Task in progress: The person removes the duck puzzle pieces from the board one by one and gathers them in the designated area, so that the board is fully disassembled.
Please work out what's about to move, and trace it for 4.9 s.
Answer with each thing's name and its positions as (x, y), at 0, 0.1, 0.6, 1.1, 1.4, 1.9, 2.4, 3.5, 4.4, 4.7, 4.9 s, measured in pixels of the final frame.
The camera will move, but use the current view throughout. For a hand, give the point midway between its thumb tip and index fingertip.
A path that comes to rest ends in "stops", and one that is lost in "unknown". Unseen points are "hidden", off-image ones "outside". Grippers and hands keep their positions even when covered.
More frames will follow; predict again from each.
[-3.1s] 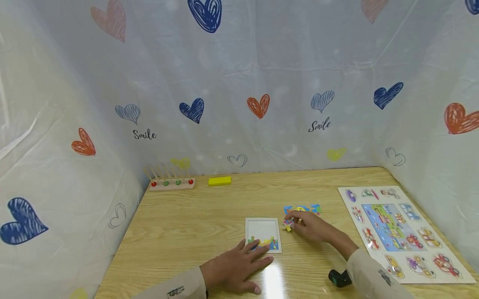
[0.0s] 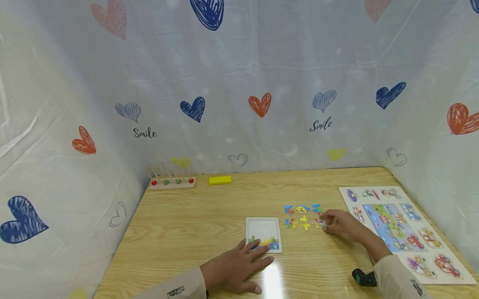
right hand: (319, 224) (319, 225) (319, 224) (319, 222) (317, 221) (308, 222) (292, 226) (255, 236) (253, 240) stops

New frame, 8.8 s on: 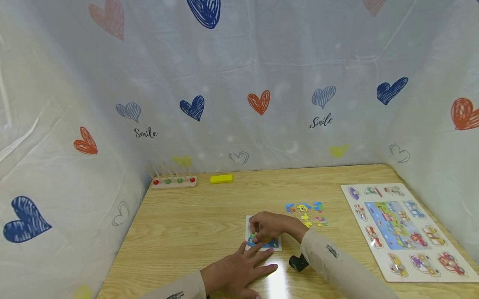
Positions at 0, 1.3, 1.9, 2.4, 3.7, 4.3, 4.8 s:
blue and green corner puzzle piece: (253, 238) (265, 224) (276, 229) (287, 232) (296, 239) stops
right hand: (253, 239) (262, 226) (273, 226) (283, 228) (296, 240) stops

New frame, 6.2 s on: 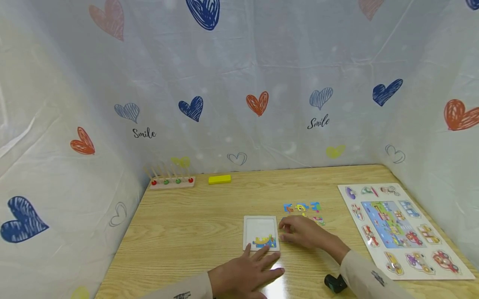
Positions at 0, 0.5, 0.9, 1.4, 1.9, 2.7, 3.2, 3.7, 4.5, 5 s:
right hand: (278, 235) (266, 238) (265, 240) stops

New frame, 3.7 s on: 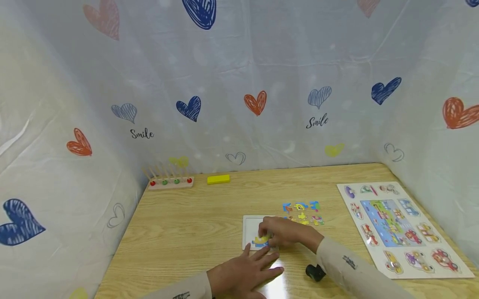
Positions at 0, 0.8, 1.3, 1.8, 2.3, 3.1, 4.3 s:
yellow and blue edge puzzle piece: (260, 242) (260, 242) (260, 240) (260, 240) (263, 231) (280, 223) (305, 231)
right hand: (263, 243) (263, 242) (263, 241) (261, 240) (263, 234) (278, 224) (303, 226)

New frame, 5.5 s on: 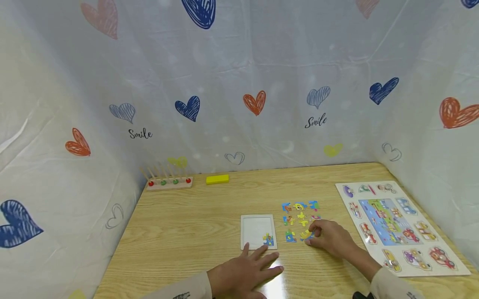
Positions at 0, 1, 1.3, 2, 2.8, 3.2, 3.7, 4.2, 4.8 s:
left hand: (275, 284) (275, 284) (275, 285) (275, 285) (257, 259) (252, 258) stops
right hand: (306, 239) (303, 238) (303, 237) (305, 235) (296, 232) (283, 235) (267, 239) stops

